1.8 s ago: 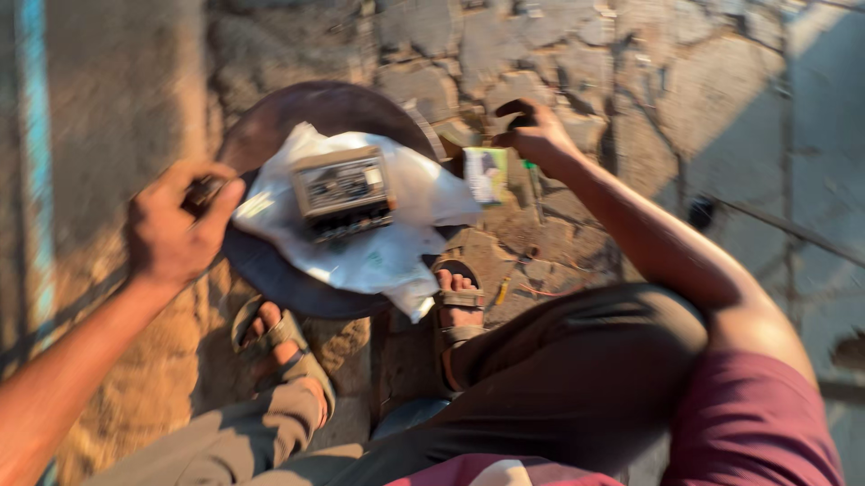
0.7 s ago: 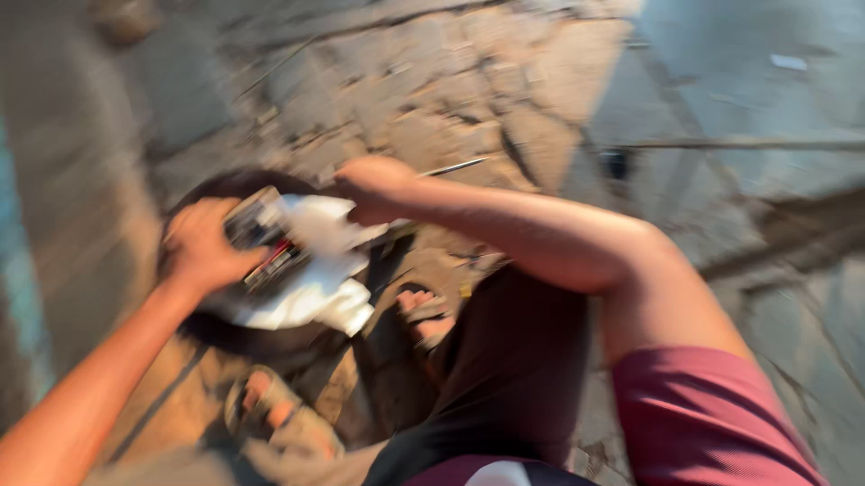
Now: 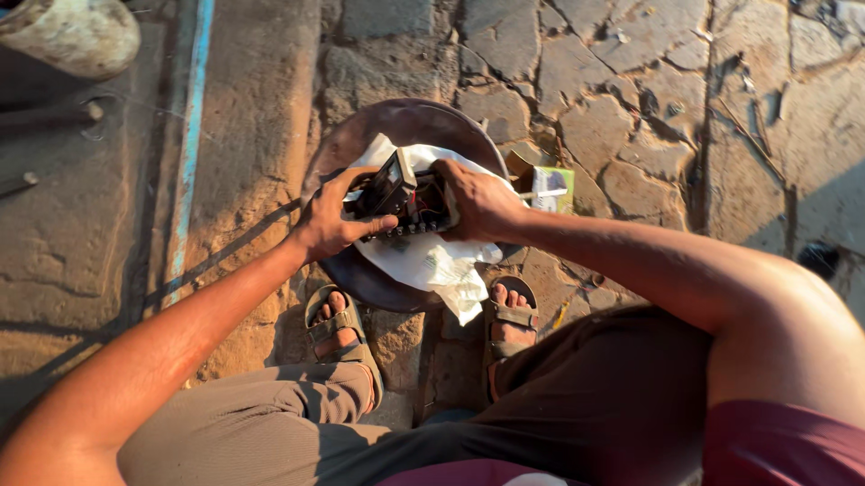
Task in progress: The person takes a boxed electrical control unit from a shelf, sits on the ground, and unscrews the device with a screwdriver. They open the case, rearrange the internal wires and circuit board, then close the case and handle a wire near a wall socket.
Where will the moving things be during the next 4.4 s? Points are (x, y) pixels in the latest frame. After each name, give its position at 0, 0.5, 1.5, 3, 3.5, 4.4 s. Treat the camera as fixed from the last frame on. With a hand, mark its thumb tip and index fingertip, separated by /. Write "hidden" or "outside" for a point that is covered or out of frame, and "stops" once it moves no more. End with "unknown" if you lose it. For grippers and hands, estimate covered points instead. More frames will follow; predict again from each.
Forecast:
black electrical control unit: (403, 200) (370, 187) (324, 297) (359, 338) (398, 367) (364, 360)
green-handled screwdriver: (530, 196) (499, 196) (469, 294) (511, 316) (559, 309) (539, 315)
left hand: (395, 223)/(380, 172) (349, 260)/(330, 133) (322, 399)/(284, 247) outside/(311, 285) outside/(305, 388) outside/(294, 333)
right hand: (441, 239)/(439, 175) (459, 241)/(449, 114) (419, 342)/(400, 202) (455, 370)/(436, 240) (508, 313)/(502, 249) (483, 361)/(462, 254)

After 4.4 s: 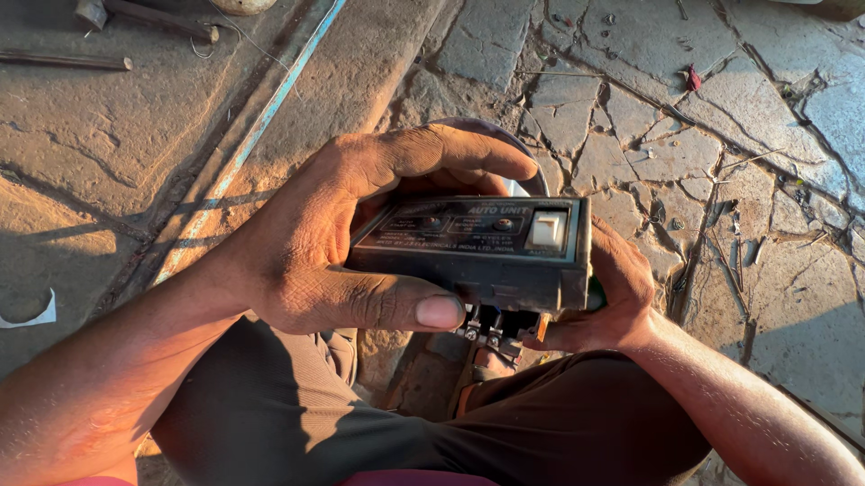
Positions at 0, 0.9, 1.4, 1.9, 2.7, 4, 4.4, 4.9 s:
black electrical control unit: (470, 263) (477, 229) (491, 238) (479, 243) (516, 195) (512, 169) (513, 168) (498, 168)
green-handled screwdriver: (595, 293) (601, 276) (600, 272) (588, 273) (620, 255) (585, 224) (590, 217) (562, 215)
left hand: (448, 335)/(506, 176) (453, 300)/(494, 132) (446, 232)/(486, 90) (458, 180)/(485, 129) (432, 130)/(455, 149) (449, 135)/(413, 181) (465, 130)/(445, 167) (481, 248)/(484, 131)
right hand: (523, 329)/(549, 224) (541, 328)/(570, 187) (543, 328)/(572, 187) (527, 326)/(553, 189) (552, 296)/(592, 156) (506, 256)/(576, 143) (507, 249)/(573, 130) (508, 239)/(528, 145)

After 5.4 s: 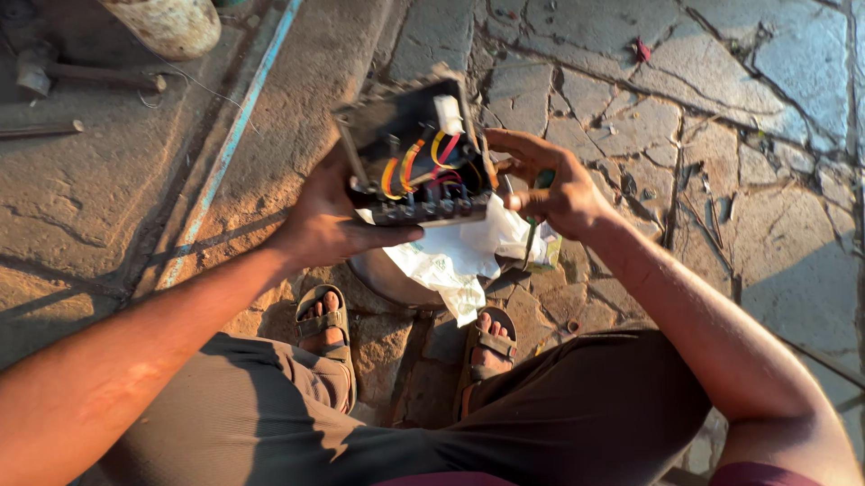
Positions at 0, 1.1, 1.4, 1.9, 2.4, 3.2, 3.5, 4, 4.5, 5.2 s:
black electrical control unit: (419, 159) (483, 185) (502, 183) (508, 166) (502, 164) (497, 156) (488, 157) (479, 182) (469, 242) (476, 236)
green-handled screwdriver: (539, 196) hidden hidden hidden hidden hidden hidden (553, 238) (551, 259) (570, 230)
left hand: (412, 240)/(397, 141) (329, 255)/(353, 192) (288, 285)/(274, 262) (285, 308)/(271, 291) (308, 286)/(300, 267) (296, 263)/(290, 257) (330, 227)/(328, 221) (457, 195)/(453, 166) (437, 234)/(463, 179) (432, 231)/(448, 161)
right hand: (506, 207)/(485, 141) (526, 184)/(521, 192) (537, 186)/(532, 191) (536, 167)/(525, 173) (544, 172)/(533, 167) (538, 169)/(523, 161) (530, 169)/(528, 171) (538, 184)/(543, 152) (522, 228)/(508, 201) (529, 236)/(522, 179)

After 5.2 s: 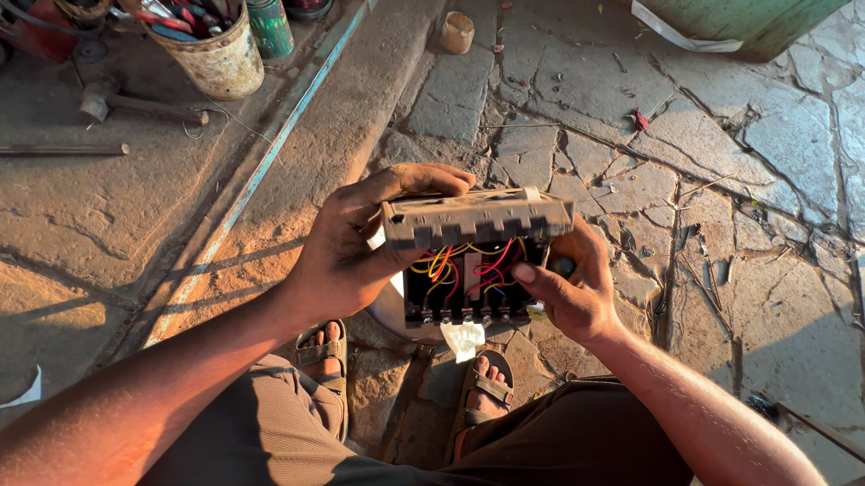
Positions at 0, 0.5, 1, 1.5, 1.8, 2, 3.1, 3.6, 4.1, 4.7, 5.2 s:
black electrical control unit: (473, 263) (463, 261) (453, 260) (424, 242) (424, 244) (426, 242) (428, 236) (428, 237) (429, 237) (426, 234) (432, 238)
green-handled screwdriver: (561, 267) (547, 269) (542, 281) (559, 287) (537, 308) (517, 309) (518, 292) (522, 298) (535, 302) (535, 303) (521, 282)
left hand: (432, 249)/(451, 194) (407, 214)/(428, 187) (380, 204)/(403, 193) (348, 165)/(382, 176) (346, 162)/(386, 167) (351, 166)/(390, 169) (362, 159)/(401, 169) (367, 157)/(408, 175) (363, 159)/(406, 169) (363, 160)/(396, 169) (384, 159)/(426, 185)
right hand: (522, 270)/(519, 219) (513, 276)/(517, 210) (501, 283)/(505, 215) (505, 273)/(532, 228) (481, 285)/(477, 257) (478, 280)/(464, 252) (459, 267)/(463, 249) (479, 253)/(480, 239) (498, 259)/(501, 254) (473, 263)/(491, 249) (477, 241)/(480, 233)

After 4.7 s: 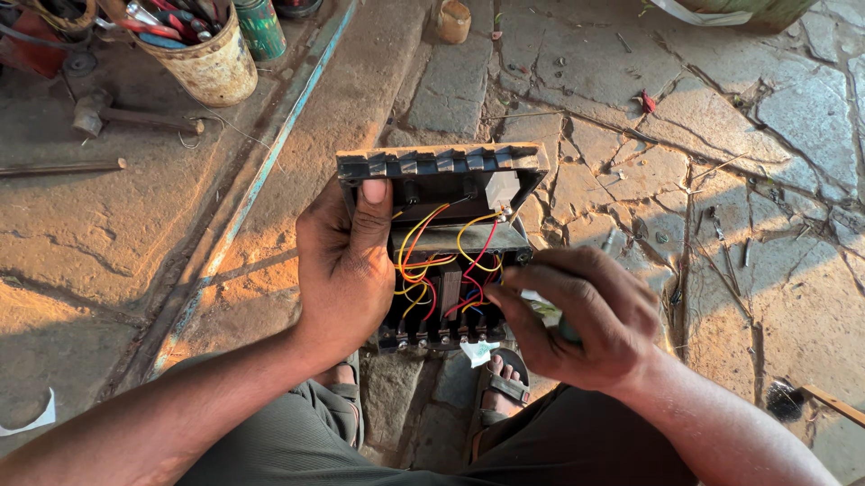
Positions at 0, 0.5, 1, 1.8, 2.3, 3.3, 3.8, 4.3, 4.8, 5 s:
black electrical control unit: (446, 257) (451, 256) (445, 239) (470, 232) (471, 236) (470, 243) (472, 243) (474, 241) (479, 241) (484, 242)
green-handled screwdriver: (569, 327) (551, 302) (570, 257) (558, 302) (618, 243) (544, 259) (559, 261) (574, 263) (589, 268) (595, 275)
left hand: (376, 182)/(410, 186) (395, 175)/(440, 197) (380, 158)/(417, 191) (421, 253)/(437, 170) (427, 262)/(436, 176) (435, 273)/(451, 185) (438, 274)/(448, 179) (437, 263)/(447, 180) (426, 249)/(447, 181) (430, 249)/(455, 187)
right hand: (498, 283)/(518, 269) (500, 258)/(503, 251) (509, 252)/(519, 207) (530, 246)/(507, 238) (560, 219)/(562, 182) (490, 234)/(494, 221) (502, 235)/(510, 227) (516, 227)/(522, 220) (528, 226)/(534, 221) (531, 230)/(538, 225)

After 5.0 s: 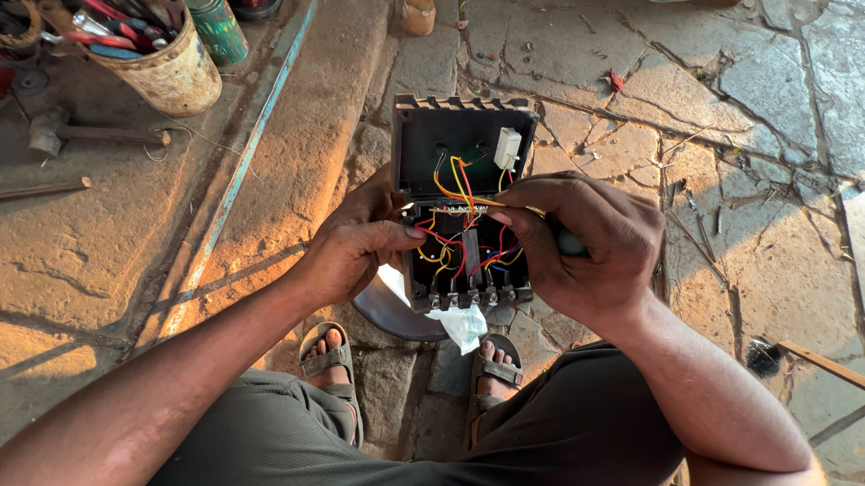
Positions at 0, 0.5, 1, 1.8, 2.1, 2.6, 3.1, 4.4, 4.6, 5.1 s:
green-handled screwdriver: (572, 243) (566, 232) (612, 223) (666, 189) (614, 265) (595, 237) (590, 239) (602, 242) (613, 240) (605, 228)
left hand: (411, 236)/(431, 173) (413, 240)/(436, 182) (393, 235)/(416, 165) (396, 234)/(421, 182) (398, 236)/(419, 182) (392, 245)/(415, 180) (401, 238)/(418, 181) (400, 251)/(426, 167) (406, 251)/(434, 161) (416, 247)/(433, 190)
right hand: (507, 205)/(513, 199) (491, 216)/(496, 196) (535, 204)/(537, 190) (567, 240)/(542, 238) (547, 232)/(542, 223) (525, 235)/(527, 246) (514, 252)/(519, 247) (531, 239)/(528, 227) (536, 242)/(539, 229) (523, 256)/(528, 186)

